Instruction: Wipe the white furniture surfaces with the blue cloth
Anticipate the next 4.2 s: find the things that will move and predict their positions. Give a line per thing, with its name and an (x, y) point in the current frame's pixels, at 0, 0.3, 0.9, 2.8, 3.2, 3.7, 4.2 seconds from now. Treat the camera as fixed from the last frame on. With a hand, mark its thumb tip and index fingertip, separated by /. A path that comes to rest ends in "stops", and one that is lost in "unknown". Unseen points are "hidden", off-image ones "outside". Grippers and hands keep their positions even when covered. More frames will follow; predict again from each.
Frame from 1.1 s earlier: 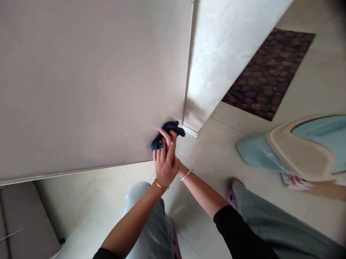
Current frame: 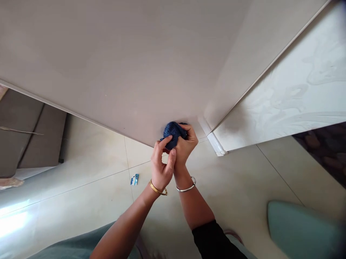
dark blue cloth: (174, 134) (172, 138) (173, 128) (163, 122) (156, 141) (141, 138) (137, 142)
left hand: (173, 150)/(172, 137) (176, 152)/(173, 140) (186, 157)/(174, 139) (154, 145)/(126, 137) (163, 160)/(147, 151) (157, 171)/(138, 157) (152, 172)/(134, 156)
right hand: (175, 131)/(176, 128) (174, 134)/(176, 132) (176, 129)/(180, 127) (143, 126)/(145, 123) (151, 145)/(149, 140) (141, 141)/(140, 140) (140, 139)/(140, 144)

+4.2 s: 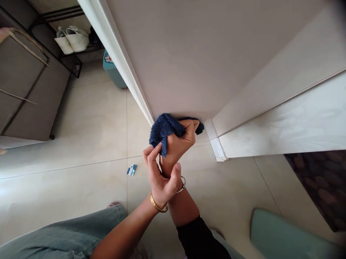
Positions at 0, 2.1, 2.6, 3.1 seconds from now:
dark blue cloth: (169, 129) (173, 136) (126, 54) (177, 141)
left hand: (178, 162)/(162, 143) (167, 149)/(161, 138) (157, 122)/(160, 77) (177, 153)/(164, 142)
right hand: (170, 128)/(174, 132) (161, 139)/(163, 139) unknown

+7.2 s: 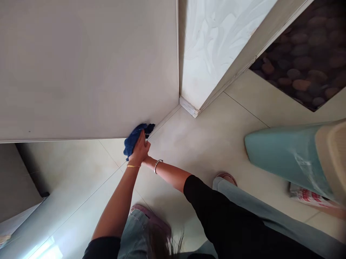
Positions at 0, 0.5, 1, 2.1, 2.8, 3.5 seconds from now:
dark blue cloth: (136, 137) (129, 140) (142, 142) (158, 144) (159, 141) (157, 139)
left hand: (147, 141)/(144, 129) (139, 144)/(139, 133) (148, 147)/(147, 142) (146, 133)/(144, 138) (146, 140)/(151, 144) (154, 144)/(155, 147)

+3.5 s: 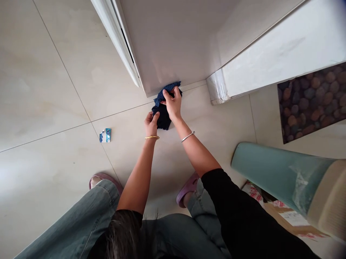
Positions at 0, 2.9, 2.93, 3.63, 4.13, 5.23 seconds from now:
dark blue cloth: (165, 106) (159, 106) (159, 106) (161, 107) (161, 107) (158, 109)
left hand: (160, 111)/(156, 115) (162, 116)/(161, 121) (163, 116)/(161, 121) (157, 108)/(157, 110) (152, 107)/(151, 109) (148, 110)/(147, 114)

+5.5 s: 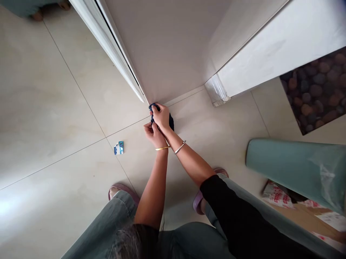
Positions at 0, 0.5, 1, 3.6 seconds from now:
dark blue cloth: (161, 117) (161, 116) (162, 117) (153, 112)
left hand: (154, 121)/(154, 124) (153, 121)/(154, 125) (156, 123)/(155, 125) (164, 122)/(164, 126)
right hand: (153, 105)/(152, 110) (155, 104)/(153, 110) (166, 101)/(161, 105) (148, 102)/(149, 108)

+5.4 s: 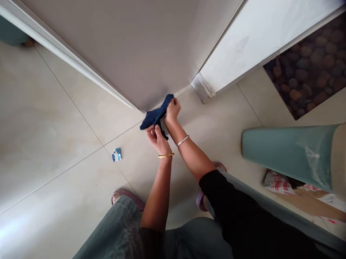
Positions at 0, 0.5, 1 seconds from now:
dark blue cloth: (157, 116) (147, 117) (163, 106)
left hand: (156, 123)/(155, 127) (137, 116)/(149, 115) (145, 99)/(156, 96)
right hand: (170, 97)/(166, 97) (149, 109)/(151, 114) (160, 109)/(166, 93)

